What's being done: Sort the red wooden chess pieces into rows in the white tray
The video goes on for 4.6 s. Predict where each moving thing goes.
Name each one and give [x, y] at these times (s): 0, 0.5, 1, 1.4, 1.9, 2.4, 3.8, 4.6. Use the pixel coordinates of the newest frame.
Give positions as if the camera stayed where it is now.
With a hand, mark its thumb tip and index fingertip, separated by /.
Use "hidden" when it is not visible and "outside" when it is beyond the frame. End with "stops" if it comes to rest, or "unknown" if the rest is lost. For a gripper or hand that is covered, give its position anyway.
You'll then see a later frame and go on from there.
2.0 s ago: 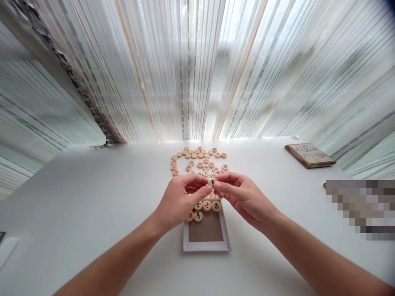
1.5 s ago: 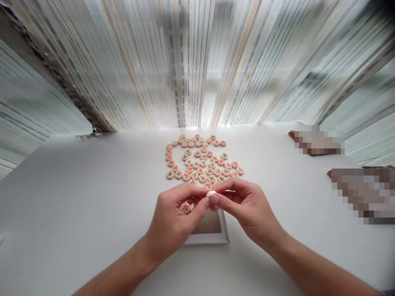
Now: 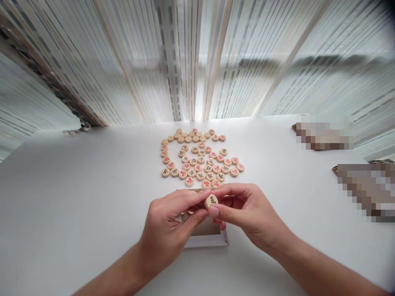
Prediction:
round wooden chess piece with black horse character: [212, 202] [212, 208] [214, 213] [217, 214] [215, 212] [212, 204] [208, 198] [209, 200]
left hand: [208, 209]/[218, 192] [214, 215]/[220, 199] [214, 220]/[222, 204] [212, 224]/[228, 209] [211, 219]/[225, 202] [202, 208]/[215, 201] [207, 203]/[213, 188] [206, 204]/[213, 194]
right hand: [205, 222]/[205, 200] [209, 206]/[213, 215] [211, 238]/[213, 214] [210, 239]/[218, 220] [214, 225]/[209, 211] [212, 210]/[207, 199] [213, 204]/[210, 189] [210, 209]/[206, 201]

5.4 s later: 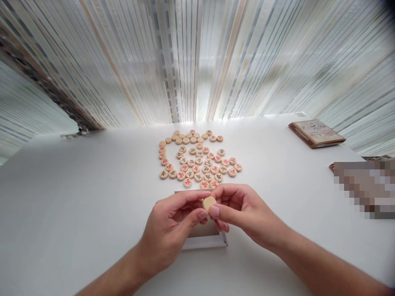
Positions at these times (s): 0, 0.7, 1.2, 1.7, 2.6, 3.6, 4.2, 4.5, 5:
round wooden chess piece with black horse character: [209, 204] [212, 210] [215, 213] [213, 212] [213, 212] [206, 203] [203, 210] [196, 213] [189, 211]
left hand: [208, 211]/[213, 196] [209, 214]/[218, 200] [211, 218]/[223, 205] [210, 216]/[222, 204] [208, 216]/[216, 203] [208, 205]/[208, 196] [181, 180]/[188, 185] [176, 177]/[184, 182] [176, 178]/[186, 182]
right hand: [205, 219]/[209, 212] [212, 204]/[216, 214] [208, 236]/[217, 214] [209, 219]/[217, 216] [211, 218]/[216, 214] [212, 210]/[197, 196] [205, 216]/[201, 209] [199, 217]/[194, 215] [194, 215]/[189, 216]

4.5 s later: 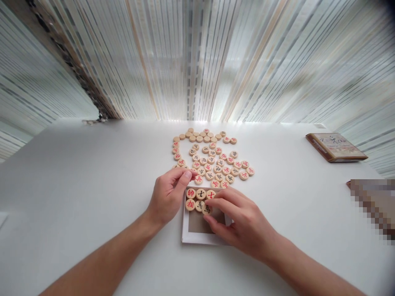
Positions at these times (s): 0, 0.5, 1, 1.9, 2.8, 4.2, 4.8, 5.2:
round wooden chess piece with black horse character: [207, 209] [200, 206] stops
left hand: [191, 171]/[197, 177] [191, 172]/[198, 178] [191, 172]/[198, 179] [187, 169]/[194, 174] [187, 168]/[193, 174] [179, 163]/[181, 164] [180, 162]/[178, 160] [179, 162]/[178, 160]
right hand: [210, 213]/[206, 210] [205, 210]/[199, 210] [203, 210]/[199, 211] [233, 182]/[232, 188] [232, 179]/[233, 190] [243, 132]/[236, 145] [248, 147]/[244, 151] [252, 172]/[255, 171]

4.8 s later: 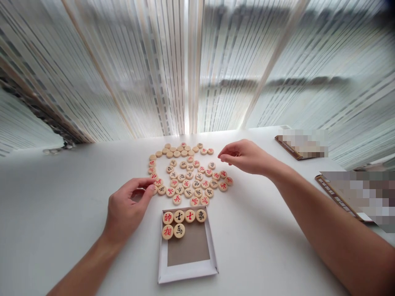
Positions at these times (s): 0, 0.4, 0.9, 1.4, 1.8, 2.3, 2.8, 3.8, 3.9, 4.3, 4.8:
round wooden chess piece with red horse character: [230, 181] [230, 182] [224, 179] [187, 198] [182, 209] [179, 213] [179, 214] [184, 219] [186, 221] [183, 222] [182, 225]
left hand: [155, 185]/[154, 182] [155, 186]/[155, 182] [155, 188]/[158, 186] [167, 200]/[171, 199] [175, 210]/[180, 209] [178, 214]/[180, 219] [177, 214]/[182, 209] [182, 227]/[187, 212] [184, 230]/[189, 216] [184, 231]/[186, 218] [183, 236]/[182, 219]
right hand: [223, 159]/[221, 163] [231, 183]/[233, 181] [226, 180]/[230, 181] [180, 204]/[182, 201] [174, 228]/[179, 212] [168, 226]/[177, 223] [169, 225]/[174, 221] [168, 250]/[180, 227] [168, 250]/[185, 229] [169, 230]/[183, 232] [173, 258]/[184, 232]

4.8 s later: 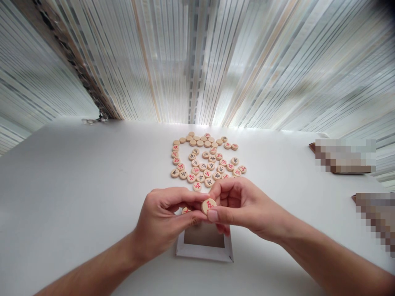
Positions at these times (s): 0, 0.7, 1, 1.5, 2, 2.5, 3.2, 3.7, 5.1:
round wooden chess piece with red horse character: [209, 206] [212, 210] [208, 205] [206, 194] [206, 194] [206, 193] [204, 191] [206, 192] [210, 204]
left hand: [209, 217]/[214, 200] [211, 221]/[219, 207] [207, 216]/[213, 200] [200, 200]/[207, 192] [203, 200]/[204, 188] [207, 204]/[206, 186] [204, 193]/[206, 186] [205, 204]/[206, 184] [208, 210]/[215, 198]
right hand: [207, 232]/[213, 212] [205, 231]/[216, 221] [206, 220]/[209, 214] [207, 201]/[199, 195] [206, 206]/[201, 186] [206, 205]/[196, 186] [208, 205]/[203, 188] [206, 200]/[207, 200] [203, 218]/[215, 209]

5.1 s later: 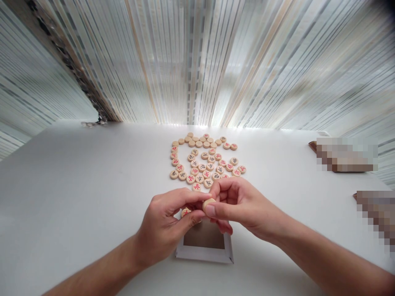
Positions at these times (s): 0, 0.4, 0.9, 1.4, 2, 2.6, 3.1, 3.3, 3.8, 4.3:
round wooden chess piece with red horse character: [209, 206] [210, 206] [204, 197] [204, 195] [211, 210] [214, 225] [208, 230] [208, 228] [207, 219] [208, 217]
left hand: [207, 212]/[214, 199] [207, 212]/[215, 199] [202, 203]/[207, 192] [200, 202]/[203, 186] [203, 213]/[211, 215] [208, 226]/[214, 232] [190, 190]/[197, 191] [193, 191]/[199, 193] stops
right hand: [202, 221]/[214, 211] [205, 220]/[214, 212] [205, 220]/[200, 203] [205, 209]/[196, 186] [206, 223]/[201, 207] [217, 229]/[210, 223] [214, 234]/[208, 242] [215, 232]/[209, 236] [214, 227]/[207, 227] [214, 224]/[207, 224]

